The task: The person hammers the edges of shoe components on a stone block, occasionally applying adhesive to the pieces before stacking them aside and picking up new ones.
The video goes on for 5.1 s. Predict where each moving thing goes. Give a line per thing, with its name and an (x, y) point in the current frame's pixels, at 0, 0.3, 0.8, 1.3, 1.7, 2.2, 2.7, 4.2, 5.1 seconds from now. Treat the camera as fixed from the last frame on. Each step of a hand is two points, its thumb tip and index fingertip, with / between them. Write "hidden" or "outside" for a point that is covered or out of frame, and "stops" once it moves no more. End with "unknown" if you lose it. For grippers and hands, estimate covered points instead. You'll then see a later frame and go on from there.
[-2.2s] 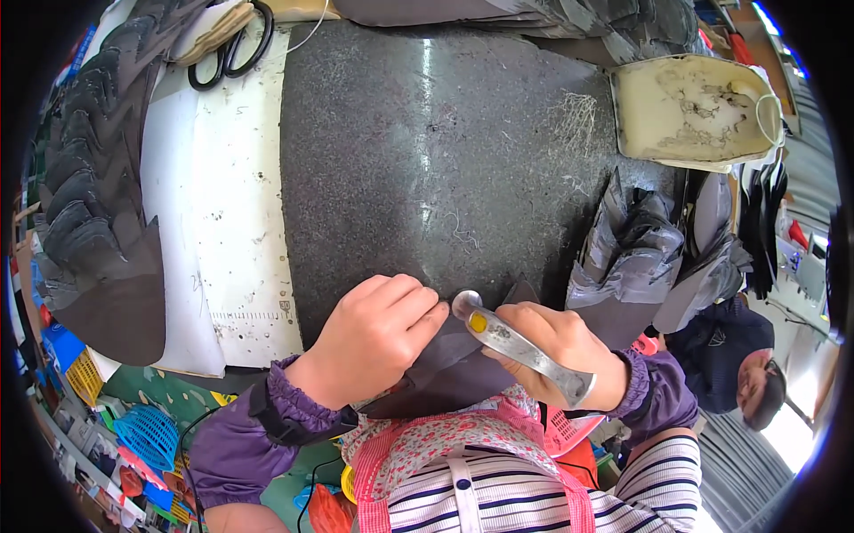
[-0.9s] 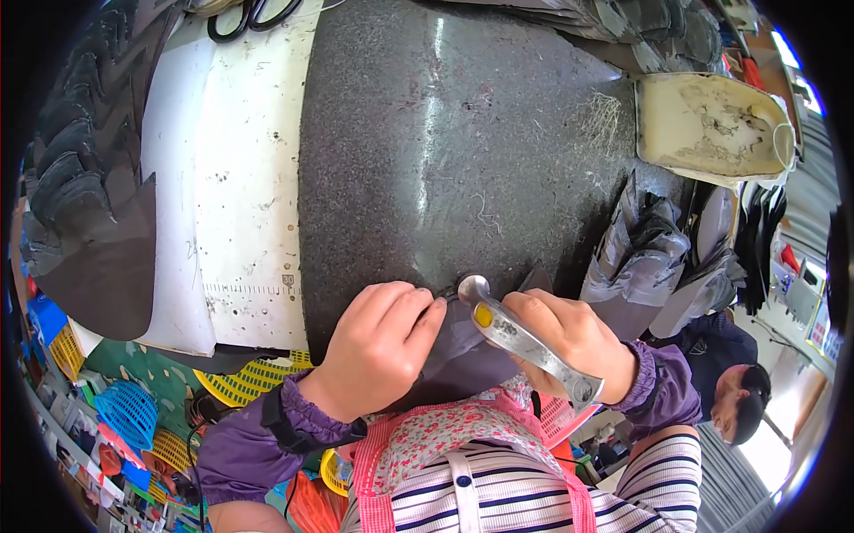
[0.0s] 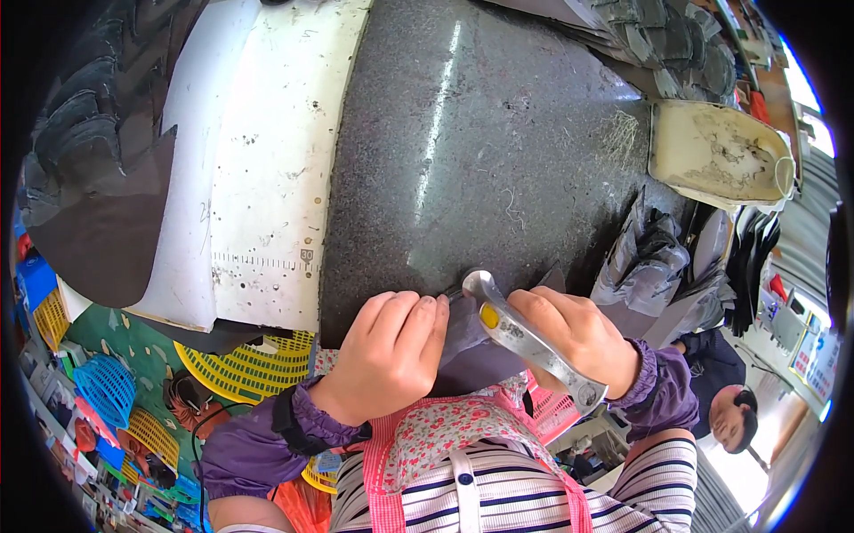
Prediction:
metal cobbler's hammer with wooden handle: (530, 344) (517, 350) (502, 362) (491, 365) (496, 359) (498, 362) (492, 364) (553, 353) (639, 347)
dark brown leather shoe upper: (464, 349) (457, 350) (455, 356) (453, 357) (455, 357) (458, 359) (463, 350) (85, 225) (92, 206)
dark brown leather shoe upper: (632, 293) (632, 293) (632, 293) (632, 293) (632, 293) (632, 293) (632, 293) (632, 293) (486, 331)
left hand: (429, 328)/(444, 306) (416, 337)/(421, 308) (416, 341)/(419, 314) (416, 344)/(420, 324) (420, 350)/(421, 328) (421, 369)/(421, 341) (430, 371)/(427, 344) unknown
right hand: (523, 344)/(509, 302) (513, 347)/(497, 307) (503, 356)/(484, 317) (494, 359)/(474, 320) (499, 360)/(475, 320) (504, 366)/(471, 323) (496, 359)/(476, 323) (546, 350)/(566, 337) (607, 329)/(633, 311)

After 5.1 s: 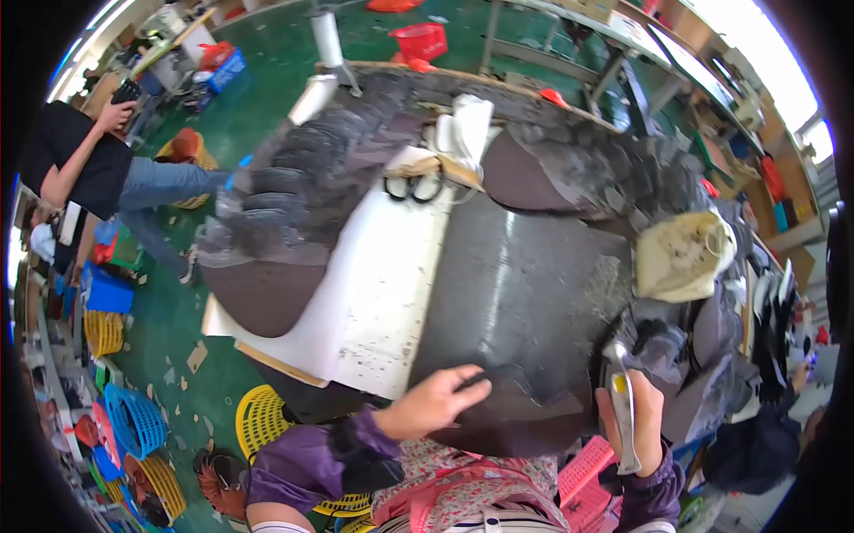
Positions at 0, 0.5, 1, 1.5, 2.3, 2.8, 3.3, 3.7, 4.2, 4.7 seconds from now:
metal cobbler's hammer with wooden handle: (623, 406) (552, 430) (562, 425) (562, 428) (559, 421) (554, 422) (545, 421) (544, 421) (542, 417) (533, 423)
dark brown leather shoe upper: (514, 413) (506, 430) (504, 422) (506, 421) (503, 429) (502, 432) (499, 435) stops
left hand: (483, 389)/(486, 378) (513, 390)/(524, 373) (506, 389)/(518, 380) (504, 390)/(516, 381) (500, 393)/(510, 379) (496, 399)/(507, 385) (488, 405)/(499, 390) (485, 412)/(494, 395) (476, 417)/(484, 398) (473, 420)/(476, 402)
right hand: (596, 398)/(613, 381) (543, 435)/(545, 408) (546, 427)/(551, 401) (547, 436)/(550, 404) (552, 427)/(547, 395) (548, 428)/(543, 395) (543, 421)/(537, 396) (540, 420)/(536, 399) (538, 424)/(533, 399) (529, 423)/(520, 400)

